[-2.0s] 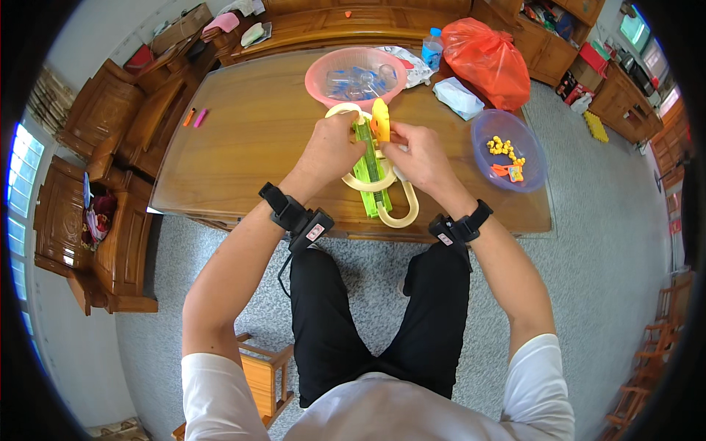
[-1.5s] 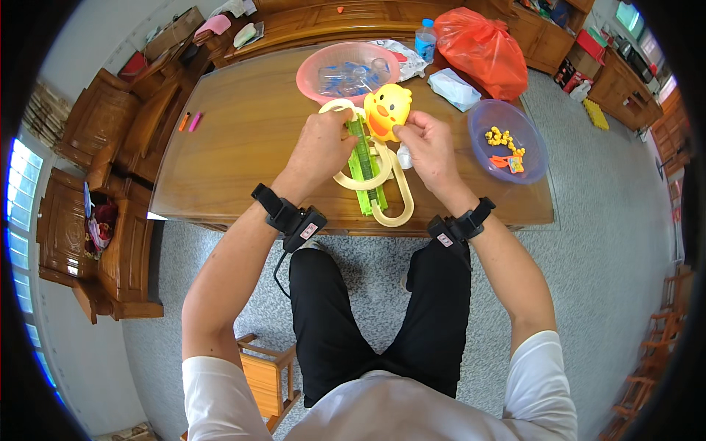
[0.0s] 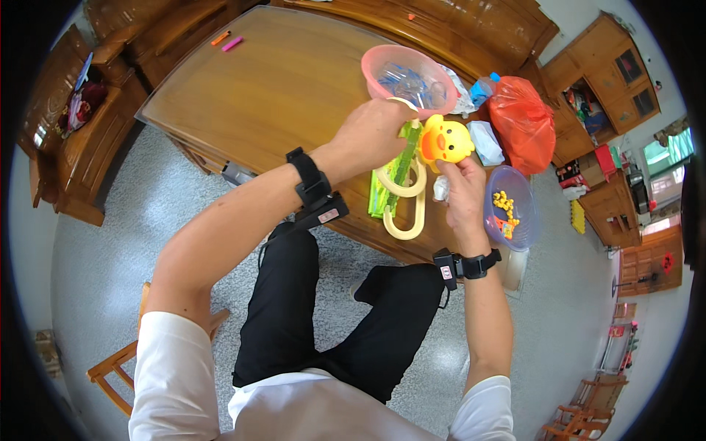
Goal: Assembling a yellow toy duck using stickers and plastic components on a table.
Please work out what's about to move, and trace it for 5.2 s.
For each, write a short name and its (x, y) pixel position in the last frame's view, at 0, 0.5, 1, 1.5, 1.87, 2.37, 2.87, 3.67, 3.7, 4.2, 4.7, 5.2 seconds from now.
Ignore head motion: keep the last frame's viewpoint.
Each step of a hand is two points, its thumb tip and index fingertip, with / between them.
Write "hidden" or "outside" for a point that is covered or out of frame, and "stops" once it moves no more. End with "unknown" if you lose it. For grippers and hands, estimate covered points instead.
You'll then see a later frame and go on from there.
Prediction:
yellow plastic duck figure: (446, 141) (451, 143) (475, 143) (491, 174) (487, 154) (483, 160) (482, 160) (453, 142) (452, 141) stops
green and cream toy slide track: (397, 176) (449, 176) (468, 192) (468, 192) (468, 192) (468, 192) (468, 192) (432, 172) (431, 172) (419, 171) (411, 175) (417, 181)
crumpled white tissue: (441, 189) (432, 188) (445, 186) (474, 219) (482, 224) (458, 222) (453, 198) (429, 185) (427, 185) (428, 190) (431, 190) (458, 193)
left hand: (402, 138)/(413, 116) (395, 146)/(409, 116) (396, 150)/(413, 117) (445, 164)/(476, 148) (441, 147)/(445, 150) (438, 157)/(446, 152) (407, 137)/(440, 109) (394, 140)/(414, 123) (393, 140)/(414, 123) (398, 140)/(417, 123) (400, 142)/(413, 124) (405, 149)/(409, 129)
right hand: (438, 160)/(436, 151) (429, 159)/(425, 150) (456, 161)/(451, 148) (490, 181)/(469, 175) (497, 185)/(488, 168) (465, 182)/(453, 165) (458, 164)/(448, 162) (432, 153)/(424, 156) (430, 153)/(423, 156) (427, 157)/(423, 159) (426, 153)/(423, 148) (444, 167)/(449, 143)

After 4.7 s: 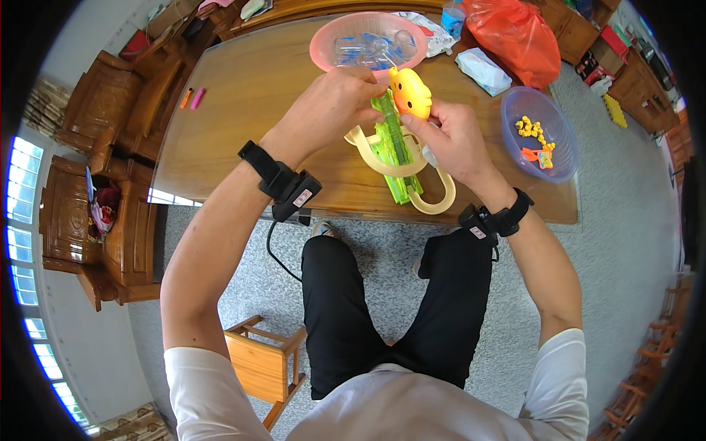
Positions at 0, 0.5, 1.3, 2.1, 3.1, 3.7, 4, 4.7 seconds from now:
green and cream toy slide track: (396, 151) (409, 152) (400, 134) stops
small orange toy hat: (529, 154) (529, 154) (529, 154) (525, 152) (397, 210) (413, 202) (425, 196) (453, 64)
crumpled white tissue: (430, 155) (465, 144) hidden hidden (446, 250) (447, 243) (448, 242) (467, 109)
left hand: (374, 118)/(381, 92) (384, 123)/(378, 99) (317, 113)/(307, 86) (392, 185)/(397, 151) (393, 207)/(397, 193) (393, 192)/(406, 172) (405, 178)/(425, 169) (382, 90)/(378, 54)
right hand: (405, 118)/(402, 112) (435, 123)/(432, 92) (556, 157)/(557, 150) (530, 155)/(530, 155) (426, 218)/(410, 216) (432, 204)/(416, 216) (427, 208)/(417, 211) (454, 70)/(448, 61)

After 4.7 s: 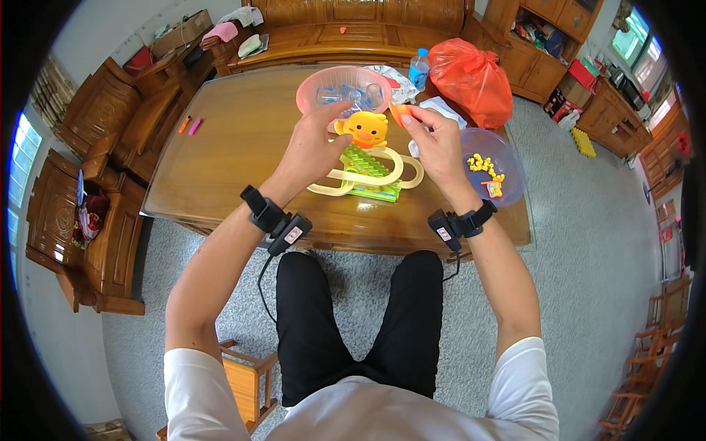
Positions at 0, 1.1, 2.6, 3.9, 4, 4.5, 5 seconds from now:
small orange toy hat: (399, 114) (381, 119) stops
orange toy flag with sticker: (494, 189) hidden (420, 216) (388, 233) (387, 227) (349, 191) (351, 193)
crumpled white tissue: (415, 148) (408, 146) (448, 222) (411, 256) (411, 250) (395, 222) (395, 218)
left hand: (349, 134)/(348, 106) (362, 129)/(368, 116) (369, 222)/(375, 190) (366, 234)/(373, 225) (366, 229)/(372, 220) (346, 214)/(357, 211) (346, 215)/(358, 212)
right hand: (404, 118)/(402, 111) (385, 123)/(382, 118) (425, 213)/(425, 209) (388, 231)/(384, 231) (387, 223)/(383, 218) (369, 190)/(363, 180) (367, 190)/(364, 185)

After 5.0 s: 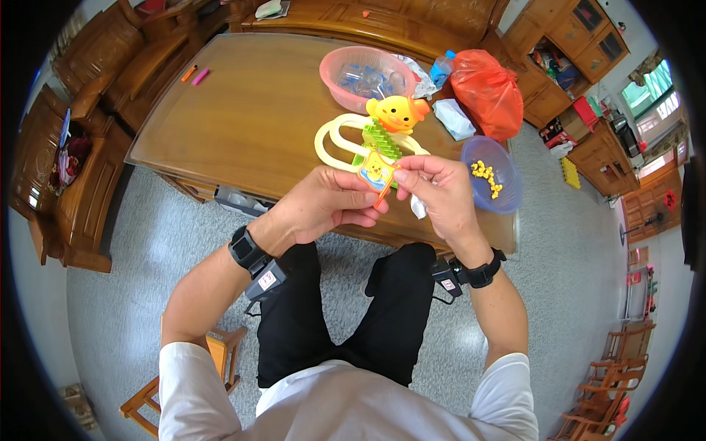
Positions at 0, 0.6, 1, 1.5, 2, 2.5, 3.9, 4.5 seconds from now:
orange toy flag with sticker: (376, 172) (431, 94) (397, 93) (389, 90) (390, 91) (383, 90) (399, 71) (425, 128)
crumpled white tissue: (418, 205) (466, 83) (414, 71) hidden hidden hidden (436, 68) (455, 135)
left hand: (371, 193)/(382, 192) (355, 112)/(360, 89) (369, 114)/(382, 102) (373, 112)/(382, 104) (373, 112)/(381, 105) (374, 112)/(380, 104) (371, 116)/(379, 104) (385, 129)/(388, 117)
right hand: (398, 172)/(391, 167) (433, 86)/(432, 80) (398, 82)/(394, 73) (392, 84)/(387, 78) (389, 80)/(383, 73) (391, 85)/(388, 76) (418, 78)/(413, 66) (436, 135)/(435, 128)

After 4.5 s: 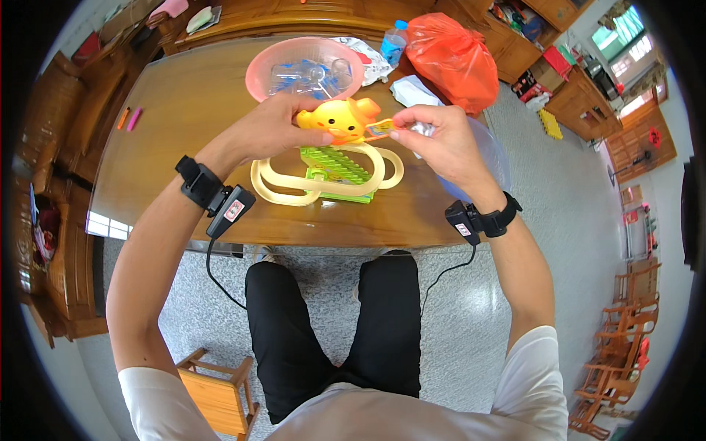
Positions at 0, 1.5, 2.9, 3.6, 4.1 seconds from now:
crumpled white tissue: (421, 130) (423, 140) (436, 150) (443, 278) (314, 336)
dark blue shoebox: hidden hidden hidden (214, 233) (210, 286)
left hand: (329, 141)/(333, 122) (330, 153)/(338, 139) (320, 144)/(332, 105) (210, 236)/(217, 243) (226, 321)/(224, 318)
right hand: (396, 135)/(395, 125) (403, 138)/(394, 124) (415, 142)/(414, 115) (429, 252)/(425, 243) (295, 330)/(286, 321)

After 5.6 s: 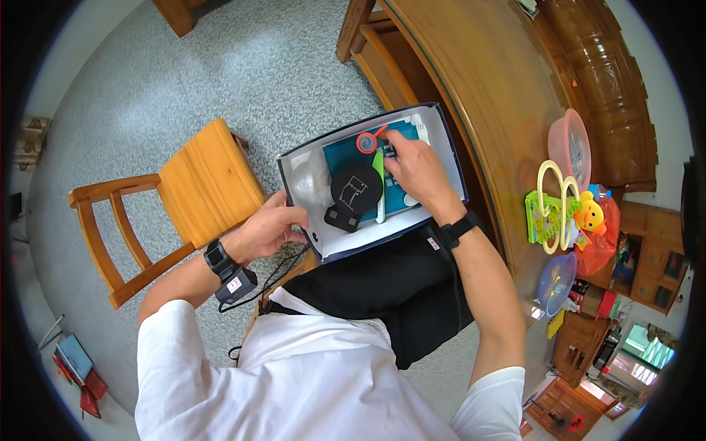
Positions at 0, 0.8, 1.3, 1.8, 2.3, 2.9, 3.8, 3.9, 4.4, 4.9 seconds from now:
crumpled white tissue: hidden hidden (515, 233) (562, 293) (558, 290) (556, 317) (515, 215) (507, 193) (507, 209) (507, 226)
dark blue shoebox: (372, 182) (376, 178) (377, 109) (390, 93) (395, 96) (411, 109) (437, 118) (435, 117) (434, 112) hidden
orange toy lollipop with blue swirl: (367, 143) (379, 156) (531, 199) (578, 267) (571, 264) (570, 291) (515, 175) (508, 161) (511, 161) (515, 198)
left hand: (307, 219)/(316, 200) (310, 215)/(314, 195) (330, 137)/(333, 137) (385, 98)/(385, 102) (374, 117)/(360, 125) (407, 128)/(403, 123) (431, 123)/(427, 124) (426, 125)/(424, 123) (432, 125)/(428, 144) (407, 114)/(410, 120)
right hand: (392, 161)/(387, 141) (380, 150)/(388, 145) (531, 203)/(522, 201) (575, 272)/(579, 261) (569, 267)/(578, 250) (566, 298)/(575, 281) (511, 181)/(518, 161) (504, 164)/(506, 157) (508, 162)/(510, 165) (513, 202)/(514, 196)

